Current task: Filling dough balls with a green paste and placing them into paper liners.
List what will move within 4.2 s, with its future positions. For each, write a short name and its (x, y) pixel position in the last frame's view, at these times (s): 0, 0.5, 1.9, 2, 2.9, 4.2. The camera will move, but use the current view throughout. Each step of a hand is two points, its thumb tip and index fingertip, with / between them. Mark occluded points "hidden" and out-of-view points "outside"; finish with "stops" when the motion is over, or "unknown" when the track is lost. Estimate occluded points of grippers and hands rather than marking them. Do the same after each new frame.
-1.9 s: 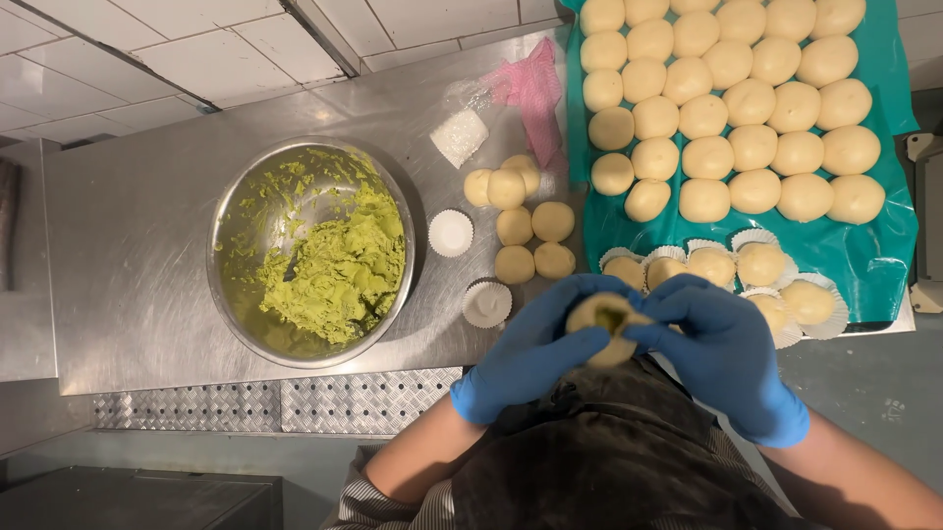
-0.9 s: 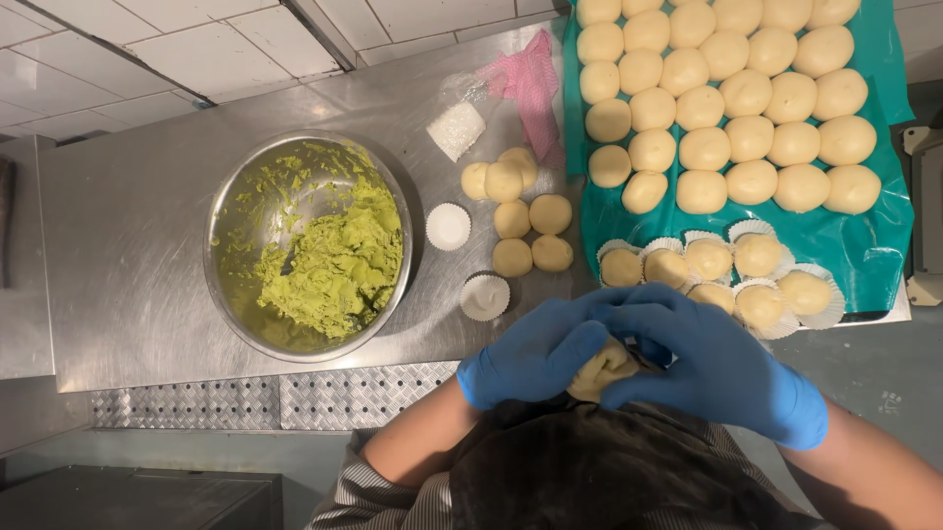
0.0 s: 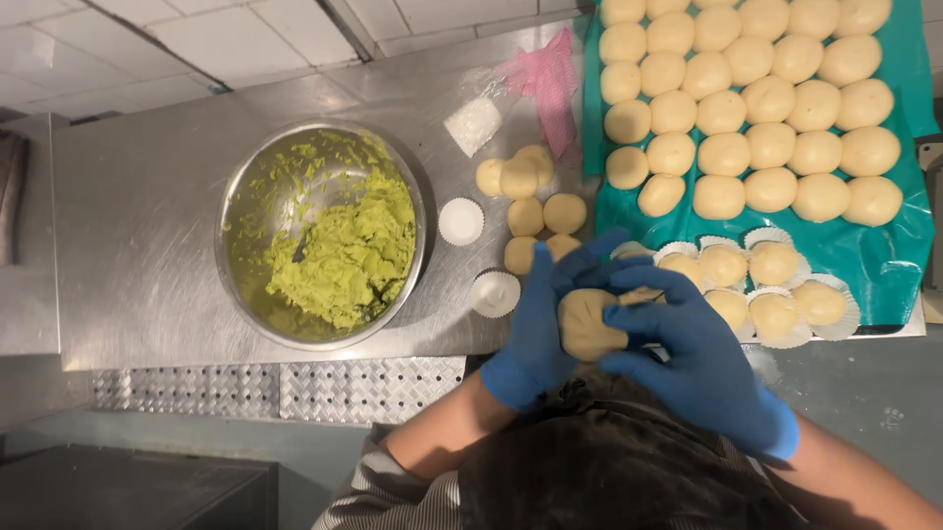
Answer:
filled dough bun: (591, 324) (600, 316) (613, 318) (597, 316) (603, 289) hidden
stack of white paper liners: (495, 294) (495, 294) (495, 294) (495, 294) (495, 294) (511, 307)
left hand: (541, 242)/(623, 238) (558, 298)/(621, 240) (580, 283)/(604, 241) (567, 288)/(618, 244) (535, 231)/(600, 227) (498, 292)/(488, 293)
right hand: (597, 350)/(601, 307) (634, 331)/(629, 315) (646, 327)/(639, 317) (632, 349)/(620, 316) (643, 299)/(623, 275) (516, 294)/(533, 296)

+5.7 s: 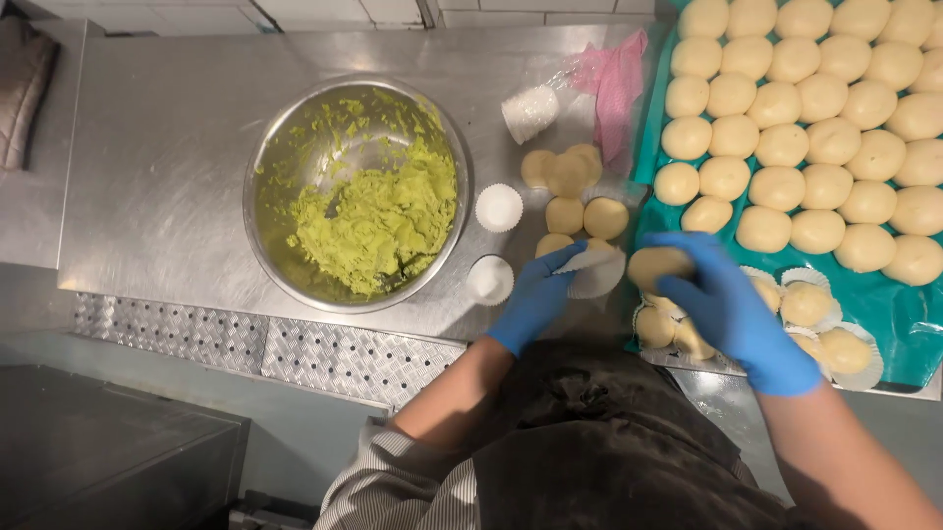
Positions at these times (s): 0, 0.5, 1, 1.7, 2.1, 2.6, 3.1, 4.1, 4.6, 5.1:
filled dough bun: (660, 269) (669, 283) (703, 286) outside (863, 282) (860, 301) stops
pale dough ball: (915, 259) (915, 259) (915, 259) (915, 259) (915, 259) (906, 231) outside (704, 301) (684, 304) (696, 312)
white paper liner: (592, 269) (658, 290) (717, 263) outside (869, 278) (865, 300) stops
left hand: (573, 270)/(584, 247) (644, 267)/(683, 252) (654, 275)/(673, 269) (791, 304)/(790, 292) (750, 308)/(750, 295) (639, 281)/(650, 272) (611, 283)/(625, 274) (665, 309)/(696, 283) (677, 301)/(682, 267) (688, 315)/(683, 258)
right hand: (663, 288)/(652, 244) (672, 294)/(684, 258) (697, 290)/(718, 247) outside (876, 285)/(881, 275) (898, 261)/(920, 202) outside (689, 318)/(731, 248) (684, 301)/(683, 276) (700, 315)/(709, 288)

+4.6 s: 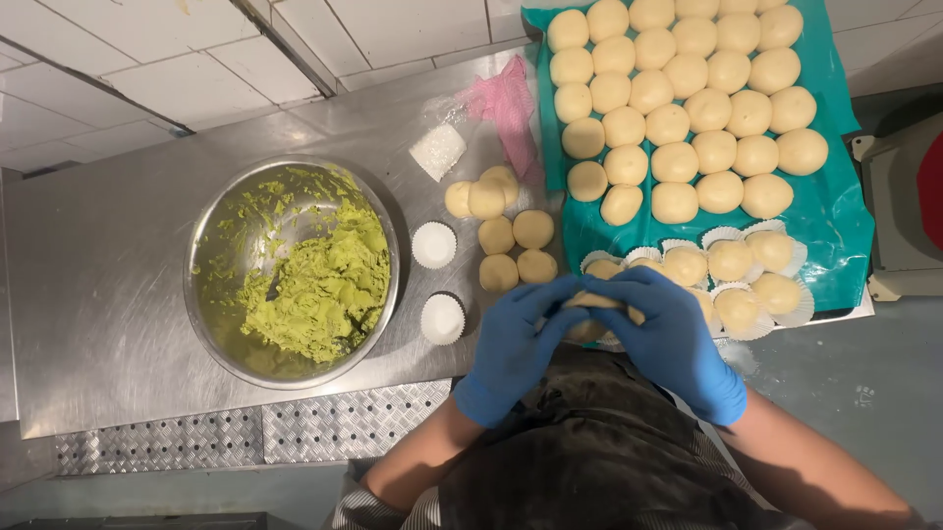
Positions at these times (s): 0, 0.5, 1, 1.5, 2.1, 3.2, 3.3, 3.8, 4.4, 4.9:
pale dough ball: (597, 305) (609, 309) (612, 319) (604, 309) (599, 329) (464, 382) (428, 395) (248, 436) (284, 395) (295, 393)
metal spoon: hidden hidden hidden hidden hidden (322, 356) (322, 356) (320, 360) (272, 360) (280, 339)
left hand: (579, 309)/(577, 276) (593, 320)/(573, 269) (579, 308)/(574, 290) (576, 306)/(579, 289) (586, 316)/(589, 295) (470, 405)/(465, 323) (411, 395)/(417, 351) (202, 451)/(231, 422) (242, 398)/(274, 375) (246, 397)/(287, 367)
right hand: (589, 306)/(583, 282) (608, 314)/(609, 287) (610, 303)/(607, 287) (596, 310)/(605, 284) (590, 323)/(589, 305) (467, 369)/(461, 373) (430, 358)/(434, 370) (330, 375)/(342, 366) (273, 384)/(296, 381) (287, 347)/(314, 351)

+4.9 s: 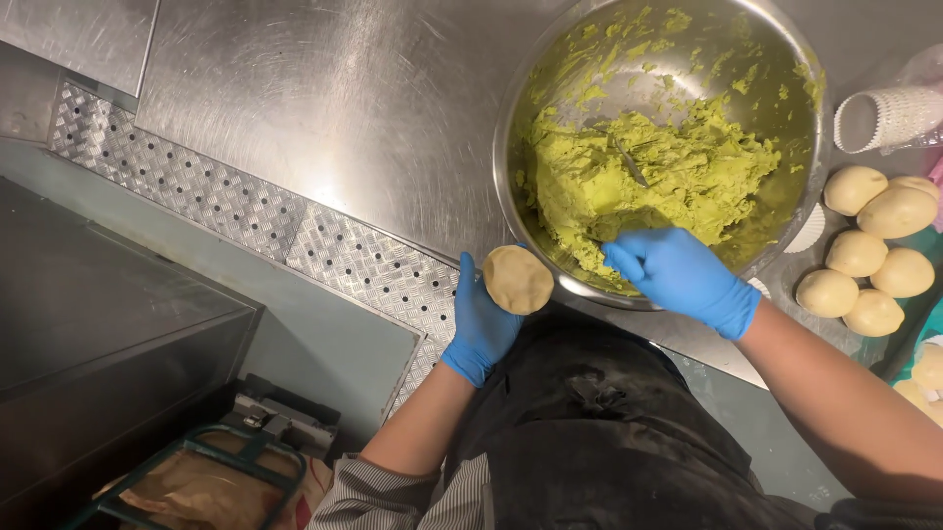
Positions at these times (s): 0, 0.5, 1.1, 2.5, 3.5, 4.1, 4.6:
pale dough ball: (517, 280) (523, 276) (590, 260) (683, 332) outside outside outside
metal spoon: (616, 236) (627, 277) (631, 270) (679, 279) stops
left hand: (462, 250)/(512, 243) (470, 247)/(518, 242) (608, 288)/(591, 230) (685, 324)/(695, 291) outside outside outside
right hand: (612, 248)/(636, 271) (616, 317)/(626, 299) (690, 358)/(655, 311) (748, 366)/(730, 338) outside outside outside

